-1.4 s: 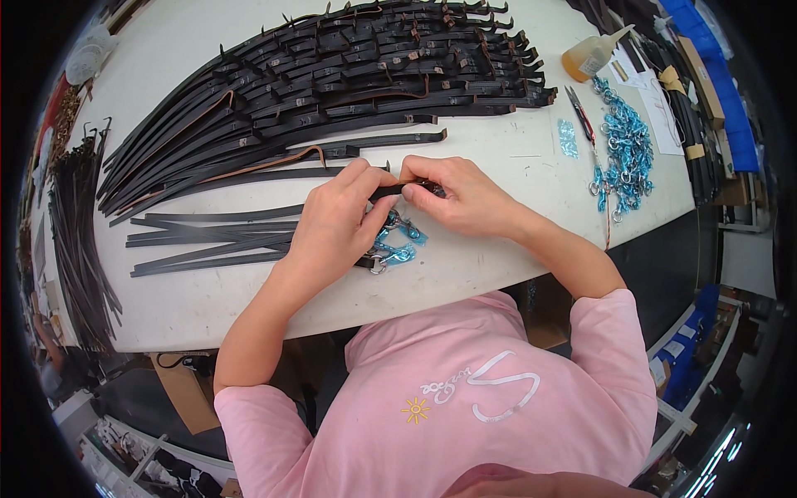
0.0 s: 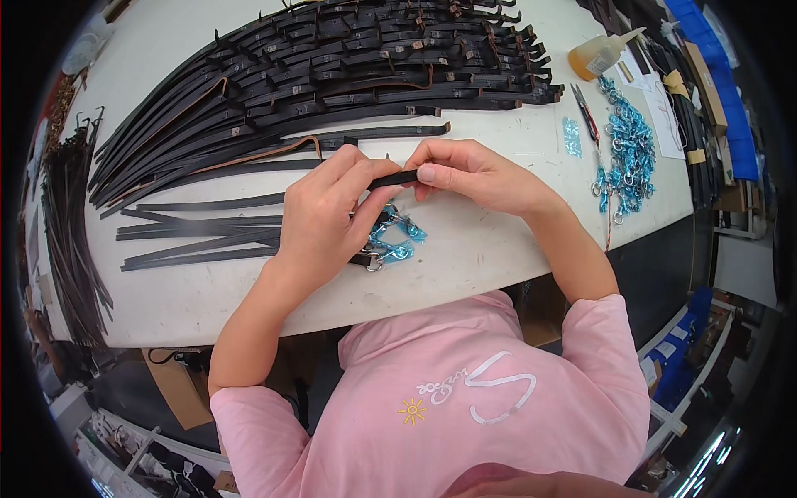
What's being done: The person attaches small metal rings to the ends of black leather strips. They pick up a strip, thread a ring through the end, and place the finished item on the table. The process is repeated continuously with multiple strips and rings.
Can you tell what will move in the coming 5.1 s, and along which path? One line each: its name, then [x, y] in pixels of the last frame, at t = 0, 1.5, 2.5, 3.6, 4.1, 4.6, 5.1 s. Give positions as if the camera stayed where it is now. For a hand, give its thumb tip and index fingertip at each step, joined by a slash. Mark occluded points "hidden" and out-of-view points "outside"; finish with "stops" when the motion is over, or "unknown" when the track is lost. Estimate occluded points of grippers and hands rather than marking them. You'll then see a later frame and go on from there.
black leather strip: [274, 199] [272, 204] [276, 190] [270, 199] [268, 201] [258, 218] [232, 220]
metal ring with blue clasp: [426, 178] [447, 179] [414, 175] [423, 181] [437, 196] [380, 202] [380, 202]
left hand: [392, 191]/[392, 170] [391, 196]/[396, 176] [379, 189]/[381, 172] [385, 191]/[386, 177] [371, 195]/[382, 177] [268, 182]/[257, 186] [331, 132]/[329, 131]
right hand: [418, 173]/[406, 181] [415, 186]/[416, 188] [412, 183]/[400, 174] [413, 179]/[405, 177] [410, 179]/[409, 184] [470, 118]/[456, 113] [542, 97]/[546, 92]

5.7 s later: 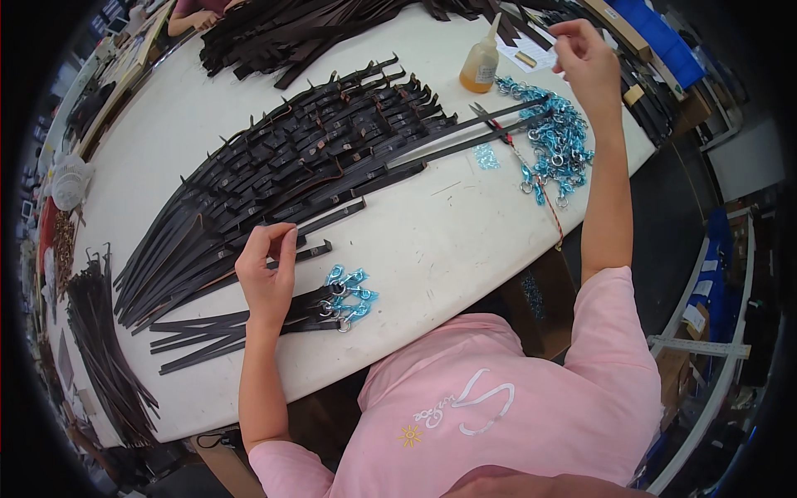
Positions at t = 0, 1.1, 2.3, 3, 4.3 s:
black leather strip: [398, 159] [390, 113] [251, 316] [233, 316] [241, 308]
black leather strip with brown underside: [405, 166] [410, 107] [255, 287] [277, 263] [277, 263]
metal ring with blue clasp: hidden hidden hidden [539, 158] [342, 242]
left hand: [293, 235]/[291, 230] [363, 229]/[265, 133] [325, 303]/[329, 262] [286, 272]/[286, 258] [327, 246]/[338, 254]
right hand: [553, 43]/[549, 36] [634, 60]/[609, 27] [353, 284]/[360, 276] [534, 162]/[541, 154] [352, 245]/[345, 228]

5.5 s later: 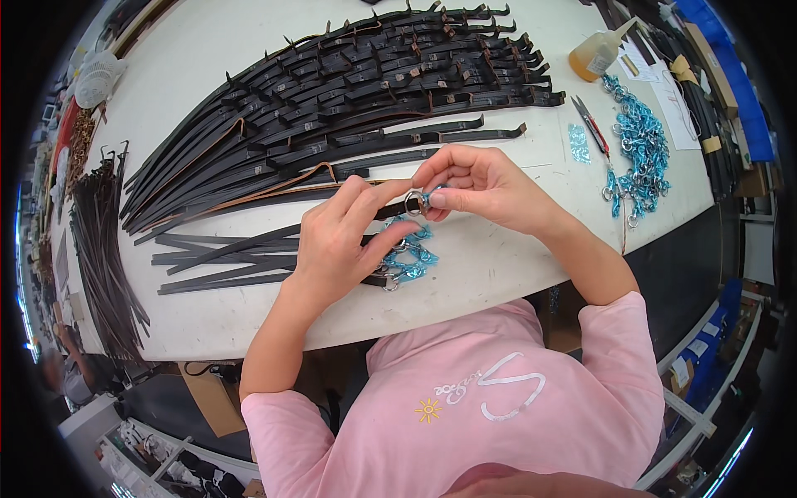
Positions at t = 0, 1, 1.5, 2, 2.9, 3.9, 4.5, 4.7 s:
metal ring with blue clasp: [423, 199] [416, 213] [419, 225] [420, 227] [425, 230] [438, 212] stops
left hand: [411, 225]/[404, 193] [418, 224]/[416, 201] [414, 220]/[406, 211] [412, 218]/[412, 206] [434, 249]/[433, 210] [409, 235]/[405, 215] [406, 228]/[403, 211] [400, 226]/[402, 209]
right hand: [432, 201]/[416, 186] [427, 203]/[422, 190] [424, 207]/[429, 201] [437, 188]/[438, 184] [421, 237]/[415, 239] [423, 227]/[427, 228] [421, 219]/[423, 224] [421, 219]/[423, 224]

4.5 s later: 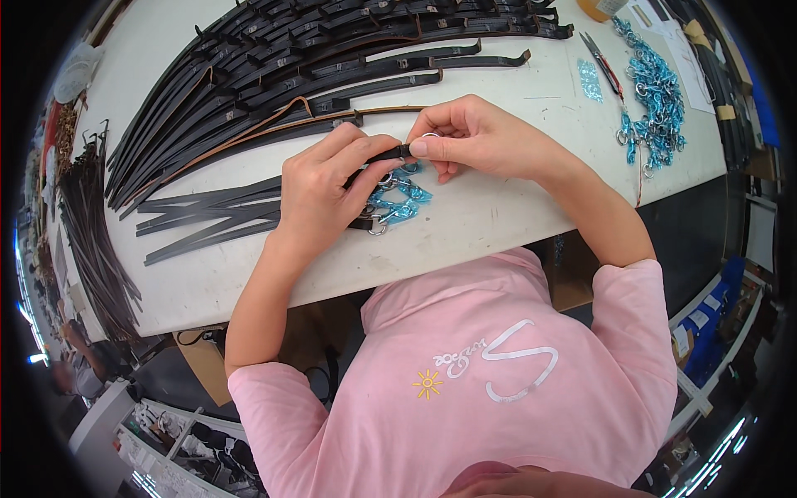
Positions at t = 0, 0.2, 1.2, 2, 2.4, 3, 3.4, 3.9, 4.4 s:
left hand: [394, 164]/[389, 144] [387, 162]/[388, 142] [390, 163]/[387, 142] [383, 161]/[386, 140] [385, 161]/[387, 142] [389, 164]/[387, 143] [376, 150]/[385, 153] [401, 150]/[395, 164] [395, 148]/[392, 161]

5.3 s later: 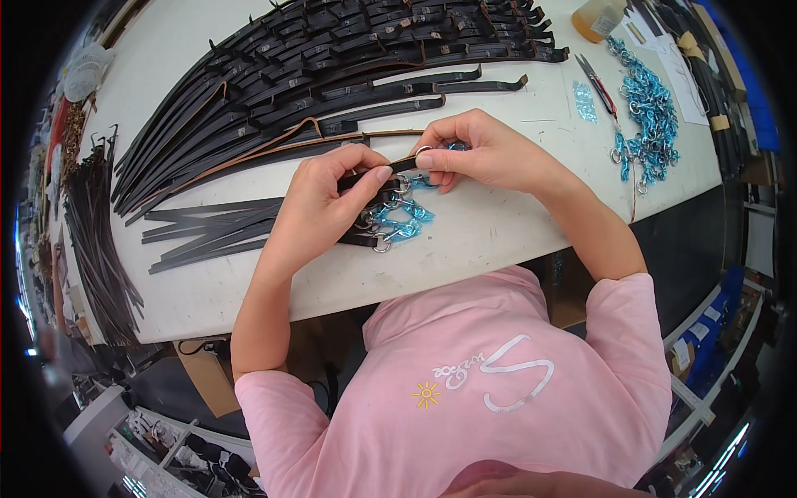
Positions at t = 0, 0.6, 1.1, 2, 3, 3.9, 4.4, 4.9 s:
black leather strip: [274, 204] [274, 204] [279, 198] [279, 197] [273, 197] [252, 199] stops
black leather strip with brown underside: [299, 144] [299, 144] [299, 144] [299, 144] [299, 144] [314, 143] [306, 93] [122, 208]
metal ring with blue clasp: [438, 149] [441, 163] [428, 169] [397, 173] [435, 187] [374, 173] stops
left hand: [386, 172]/[383, 177] [386, 183]/[384, 190] [385, 181]/[385, 191] [392, 196]/[391, 188] [388, 180]/[391, 166] [229, 198]/[215, 215] [408, 78]/[439, 45] [110, 187]/[111, 133]
right hand: [418, 161]/[419, 168] [416, 184]/[416, 184] [408, 186]/[416, 190] [404, 173]/[411, 183] [409, 169]/[405, 164] [480, 134]/[478, 120] [490, 77]/[509, 65] [634, 110]/[632, 101]

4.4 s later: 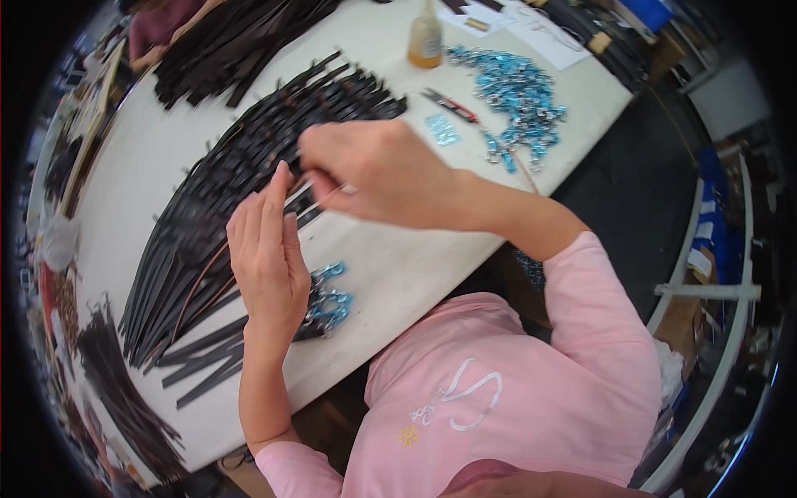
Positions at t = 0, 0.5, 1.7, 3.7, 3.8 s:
black leather strip with brown underside: [222, 251] [139, 354] [226, 324] [227, 318] [227, 318]
metal ring with blue clasp: hidden [500, 98] [300, 256] stops
left hand: [277, 212]/[282, 179] [128, 339]/[117, 304] [290, 261]/[300, 265] [307, 274]/[291, 253] [307, 274]/[291, 253]
right hand: [322, 183]/[329, 167] [505, 101]/[499, 94] [304, 246]/[299, 249] [304, 242]/[310, 237] [304, 242]/[310, 237]

